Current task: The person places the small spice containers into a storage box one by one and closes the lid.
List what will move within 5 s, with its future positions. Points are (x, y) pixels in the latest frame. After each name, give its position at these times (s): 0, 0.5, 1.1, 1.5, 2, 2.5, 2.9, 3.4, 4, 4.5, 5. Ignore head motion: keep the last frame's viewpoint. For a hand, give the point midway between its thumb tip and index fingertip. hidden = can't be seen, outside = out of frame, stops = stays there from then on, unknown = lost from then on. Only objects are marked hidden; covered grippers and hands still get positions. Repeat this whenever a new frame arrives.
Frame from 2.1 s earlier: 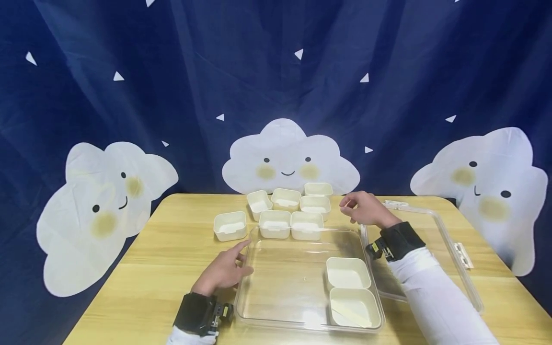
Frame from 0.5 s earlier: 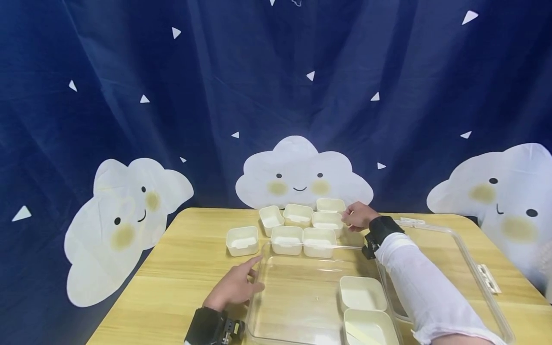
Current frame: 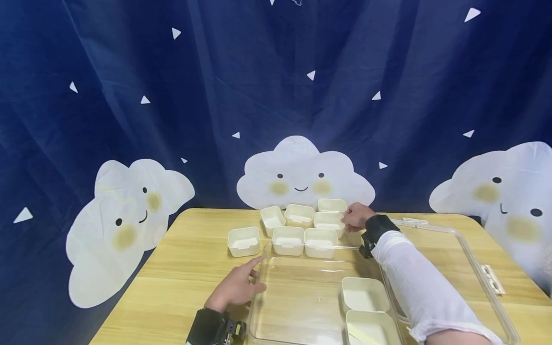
right hand: (343, 223) (345, 224) (346, 225) (345, 223) (346, 222) (347, 219) (348, 217) (350, 216) (353, 213) stops

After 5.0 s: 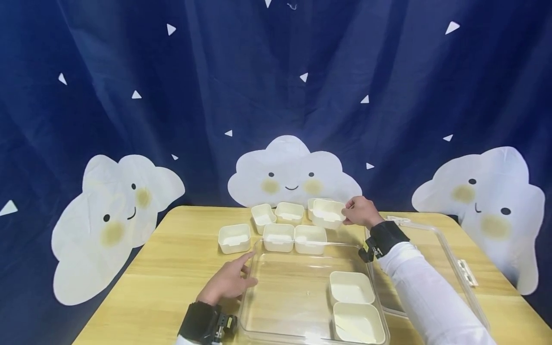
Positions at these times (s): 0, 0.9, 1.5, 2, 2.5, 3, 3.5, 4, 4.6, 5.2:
small cream spice container: (327, 214) (332, 219) (335, 225) (339, 232) (342, 241) (346, 245) (346, 250) (346, 255) (346, 258) (345, 260)
right hand: (344, 211) (349, 216) (353, 223) (358, 230) (360, 238) (366, 243) (365, 247) (363, 251) (362, 255) (363, 258)

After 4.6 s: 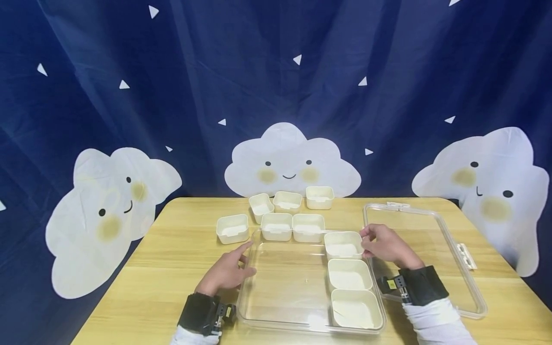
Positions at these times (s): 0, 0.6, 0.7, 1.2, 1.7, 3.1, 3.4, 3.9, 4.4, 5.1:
left hand: (253, 257) (253, 257) (253, 257) (253, 257) (252, 257) (226, 239) (223, 239) (221, 243) (218, 240) (228, 232)

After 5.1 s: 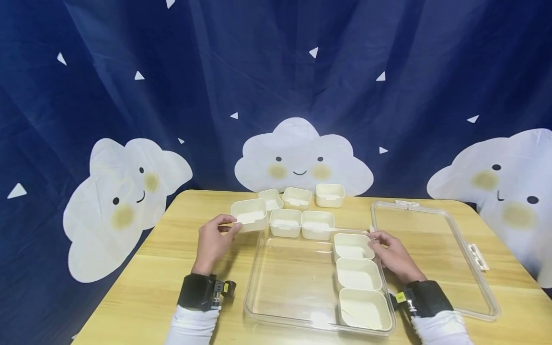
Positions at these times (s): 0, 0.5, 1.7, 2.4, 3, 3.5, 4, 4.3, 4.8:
small cream spice container: (249, 216) (259, 217) (270, 225) (273, 231) (274, 231) (277, 235) (277, 236) (277, 238) (279, 243)
left hand: (237, 225) (245, 226) (257, 231) (260, 239) (260, 242) (262, 245) (263, 246) stops

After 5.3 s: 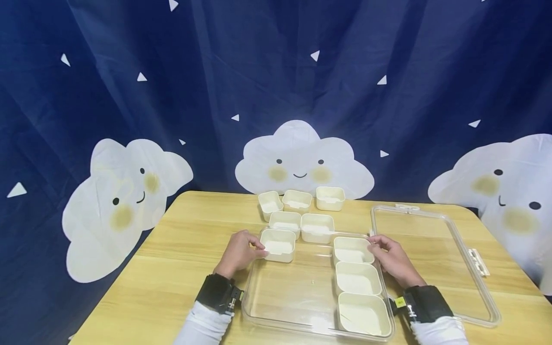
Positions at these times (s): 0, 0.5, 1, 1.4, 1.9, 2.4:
left hand: (264, 254) (265, 248) (264, 244) stops

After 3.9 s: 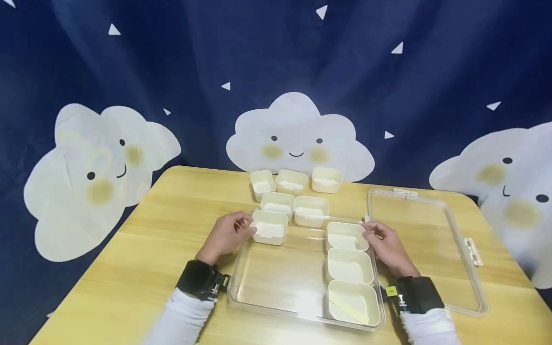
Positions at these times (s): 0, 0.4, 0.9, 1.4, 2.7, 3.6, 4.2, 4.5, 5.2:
small cream spice container: (263, 183) (263, 183) (263, 183) (263, 183) (263, 183) (261, 183) (249, 187) stops
left hand: (252, 227) (251, 226) (247, 216) (246, 206) (253, 191) (250, 189) (229, 186) (237, 191) (236, 191)

